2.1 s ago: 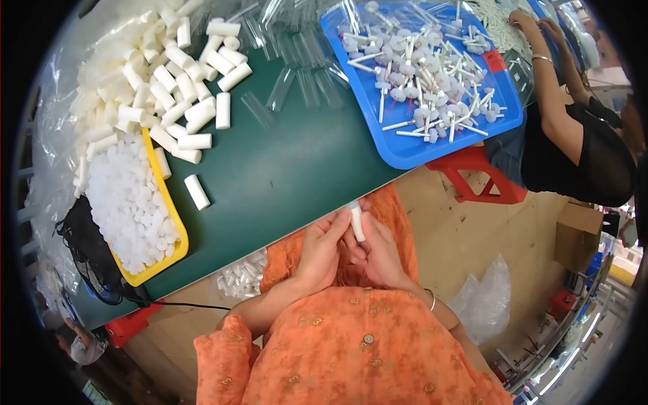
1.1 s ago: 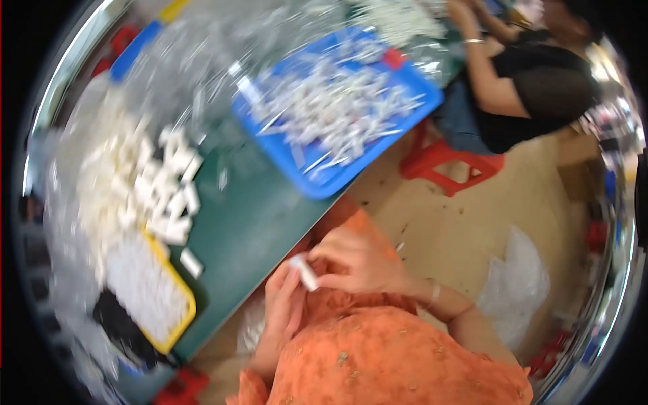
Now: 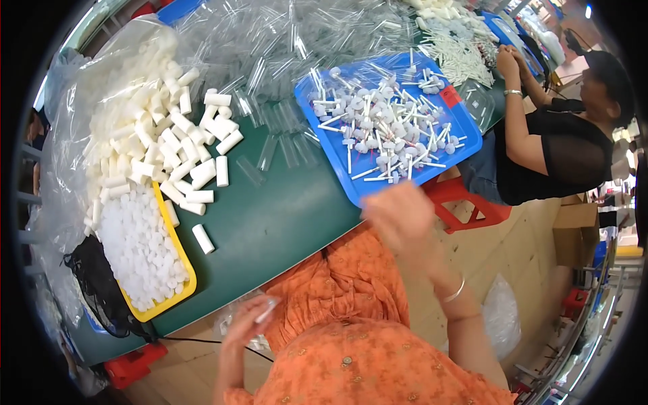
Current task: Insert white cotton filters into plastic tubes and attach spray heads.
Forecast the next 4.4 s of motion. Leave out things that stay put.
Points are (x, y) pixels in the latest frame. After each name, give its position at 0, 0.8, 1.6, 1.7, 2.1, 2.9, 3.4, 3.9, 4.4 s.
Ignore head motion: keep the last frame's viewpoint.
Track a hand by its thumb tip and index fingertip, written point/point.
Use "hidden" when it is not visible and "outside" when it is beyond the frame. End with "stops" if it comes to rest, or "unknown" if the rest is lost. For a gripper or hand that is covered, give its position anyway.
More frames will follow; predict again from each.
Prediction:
white cotton filter: (204, 239) (204, 239) (302, 237) (312, 239) (309, 239) (298, 246) (336, 390) (330, 249) (317, 260)
spray head with white stem: hidden hidden (336, 225) (338, 226) (350, 221) (322, 246) hidden hidden hidden
clear plastic tube: (250, 170) (250, 170) (250, 170) (250, 170) (250, 170) (250, 170) (270, 214) (295, 261) (302, 265)
left hand: (267, 305)/(276, 304) (180, 249)/(178, 250) (308, 245)/(305, 229) (318, 244)/(316, 225) (304, 253)/(304, 230) (300, 251)/(299, 231) (243, 184)/(253, 168) (296, 271)/(304, 245) (307, 279)/(311, 254)
right hand: (366, 221)/(362, 204) (428, 156)/(428, 136) (344, 224)/(330, 215) (346, 223)/(332, 215) (358, 215)/(343, 212) (318, 255)/(319, 238) (366, 391)/(344, 396) (342, 257)/(326, 243) (332, 264)/(321, 254)

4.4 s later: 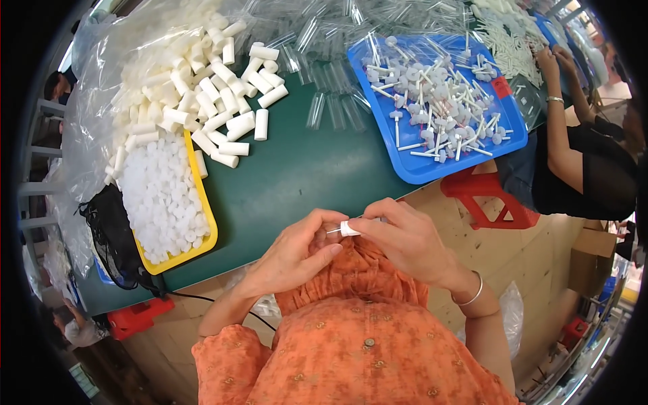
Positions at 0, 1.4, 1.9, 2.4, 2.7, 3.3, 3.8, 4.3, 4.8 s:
white cotton filter: (350, 228) (364, 233) (371, 236) (367, 237) (359, 250) (358, 270) (354, 274) hidden hidden
spray head with white stem: hidden (365, 218) (369, 217) (363, 219) (353, 231) (357, 247) (354, 253) hidden hidden
clear plastic tube: (332, 232) (363, 236) (370, 238) (367, 239) (359, 252) (359, 271) (355, 276) hidden hidden
left hand: (335, 247)/(342, 222) (362, 228)/(366, 226) (357, 222)/(371, 220) (354, 219)/(369, 220) (352, 239)/(362, 228) (356, 259)/(369, 250) (350, 261)/(369, 257) (256, 291)/(250, 281) (262, 112)/(259, 104)
right hand: (365, 235)/(355, 223) (373, 235)/(350, 236) (382, 223)/(365, 243) (373, 221)/(361, 240) (365, 246)/(355, 253) (361, 277)/(360, 242) (354, 277)/(355, 248) (432, 146)/(437, 132) (424, 140)/(427, 128)

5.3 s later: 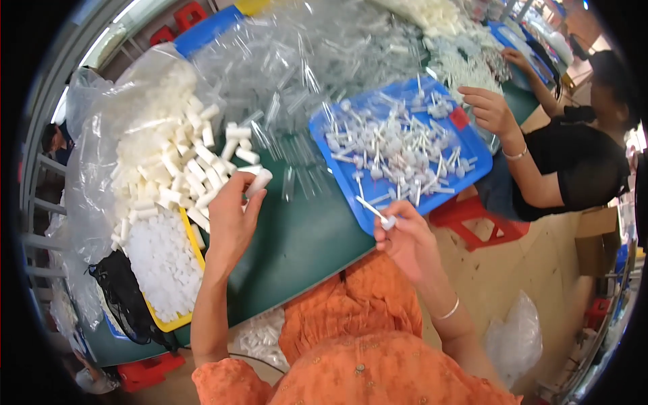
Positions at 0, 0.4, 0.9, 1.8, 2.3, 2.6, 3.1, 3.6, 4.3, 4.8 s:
white cotton filter: (258, 183) (322, 248) (328, 264) (324, 252) (350, 250) (337, 268) (325, 282) (334, 298) (346, 288) (352, 282)
spray head with white stem: (388, 222) (370, 234) (351, 260) (365, 254) (373, 251) (363, 268) (345, 275) (341, 296) (344, 272) (344, 271)
clear plastic tube: (289, 183) (289, 183) (289, 183) (289, 183) (312, 252) (318, 275) (321, 283) (331, 299) (346, 289) (353, 284)
left hand: (264, 196)/(260, 185) (317, 259)/(317, 242) (317, 272)/(319, 263) (296, 205)/(293, 203) (313, 259)/(310, 241) (323, 281)/(329, 263) (318, 290)/(323, 274) (335, 302)/(336, 298) (336, 274)/(351, 272) (336, 274)/(351, 268)
right hand: (400, 217)/(390, 212) (370, 237)/(366, 228) (357, 256)/(348, 249) (329, 261)/(330, 252) (356, 260)/(350, 244) (348, 274)/(338, 263) (343, 285)/(339, 271) (345, 300)/(346, 292) (354, 276)/(341, 292) (355, 271)/(351, 288)

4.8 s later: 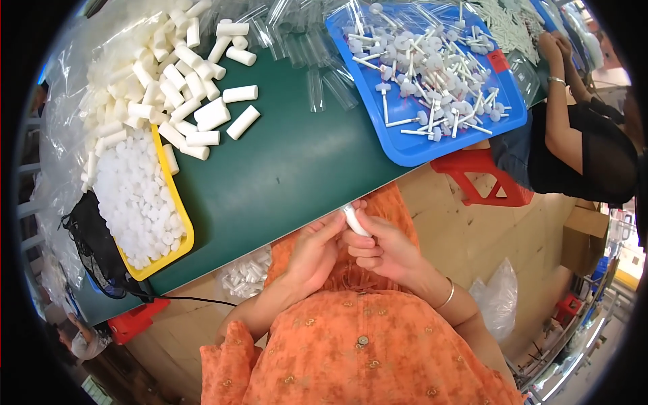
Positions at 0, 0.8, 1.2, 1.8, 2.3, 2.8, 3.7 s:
white cotton filter: (356, 223) (341, 259) (345, 265) hidden hidden hidden hidden
spray head with white stem: (347, 208) (332, 236) (343, 243) hidden hidden hidden hidden
clear plastic tube: (357, 225) (341, 263) (344, 268) hidden hidden hidden hidden
white cotton filter: (243, 123) (243, 123) (243, 123) (243, 123) (241, 125) (317, 197) (313, 211)
spray head with white stem: hidden hidden hidden hidden (432, 133) (353, 186) (341, 205)
left hand: (338, 211)/(356, 204) (330, 243)/(346, 235) (339, 253)/(356, 244) (237, 290)/(233, 278) (234, 135)/(231, 128) (319, 203)/(309, 188) (307, 221)/(316, 200)
right hand: (361, 209)/(355, 229) (347, 269)/(342, 231) (347, 273)/(346, 240) (431, 127)/(427, 113) (436, 147)/(442, 131) (363, 189)/(349, 172) (343, 218)/(336, 200)

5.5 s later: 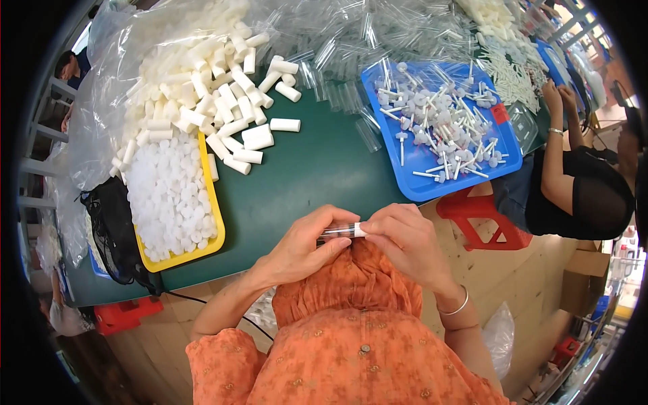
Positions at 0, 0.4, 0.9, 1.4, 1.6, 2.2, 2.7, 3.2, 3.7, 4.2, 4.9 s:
white cotton filter: (359, 230) (341, 241) (350, 259) (358, 249) (362, 254) (364, 255) (365, 265) (362, 268) (341, 272) hidden hidden
spray head with white stem: hidden (359, 241) (356, 257) (359, 236) (362, 238) (361, 238) (360, 246) (363, 248) (340, 253) hidden hidden
clear plastic tube: (337, 233) (337, 242) (347, 262) (358, 252) (362, 255) (365, 256) (366, 267) (362, 269) (342, 274) hidden hidden
white cotton filter: (285, 125) (285, 125) (285, 125) (285, 125) (285, 125) (285, 125) (285, 125) (285, 125) (285, 125) (285, 125) (342, 207)
left hand: (345, 240)/(353, 221) (346, 251)/(352, 239) (346, 264)/(348, 262) (360, 244)/(363, 244) (351, 238)/(366, 242) (349, 239)/(365, 241) (351, 252)/(363, 248) (358, 258)/(368, 254) (336, 260)/(344, 251) (266, 309)/(267, 296) (333, 218)/(331, 203)
right hand: (373, 236)/(367, 226) (363, 246)/(361, 237) (360, 260)/(361, 256) (367, 246)/(348, 251) (371, 240)/(356, 257) (373, 241)/(353, 256) (367, 286)/(368, 245) (361, 278)/(369, 244) (344, 289)/(349, 245) (428, 147)/(414, 134) (384, 206)/(371, 196)

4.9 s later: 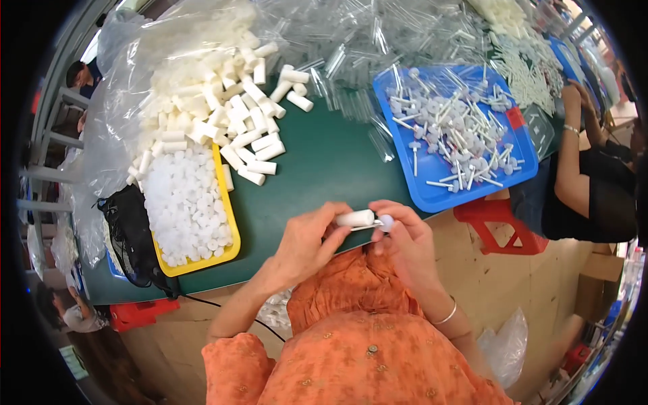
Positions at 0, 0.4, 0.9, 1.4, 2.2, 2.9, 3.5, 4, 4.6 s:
white cotton filter: (354, 218) (356, 238) (330, 167) (325, 164) (342, 199) (362, 219) (362, 228) (355, 223) (403, 221)
spray head with metal needle: (385, 223) (379, 231) (438, 221) (440, 198) (442, 159) stops
spray head with white stem: hidden hidden hidden hidden (462, 144) (389, 222) (383, 228) (401, 228) (425, 228)
clear plastic tube: (381, 144) (381, 144) (381, 144) (381, 144) (381, 144) (381, 144) (381, 144) (381, 144) (359, 212)
left hand: (346, 229)/(343, 215) (347, 241)/(342, 232) (320, 190)/(321, 176) (317, 176)/(315, 166) (327, 209)/(328, 197) (341, 228)/(346, 218) (352, 244)/(343, 223) (357, 232)/(358, 215) (366, 220)/(363, 209)
right hand: (395, 218)/(384, 207) (391, 228)/(376, 222) (442, 228)/(441, 214) (477, 162)/(475, 148) (464, 153)/(465, 140) (398, 218)/(389, 217) (383, 227)/(379, 218) (367, 232)/(366, 221) (403, 232)/(407, 214)

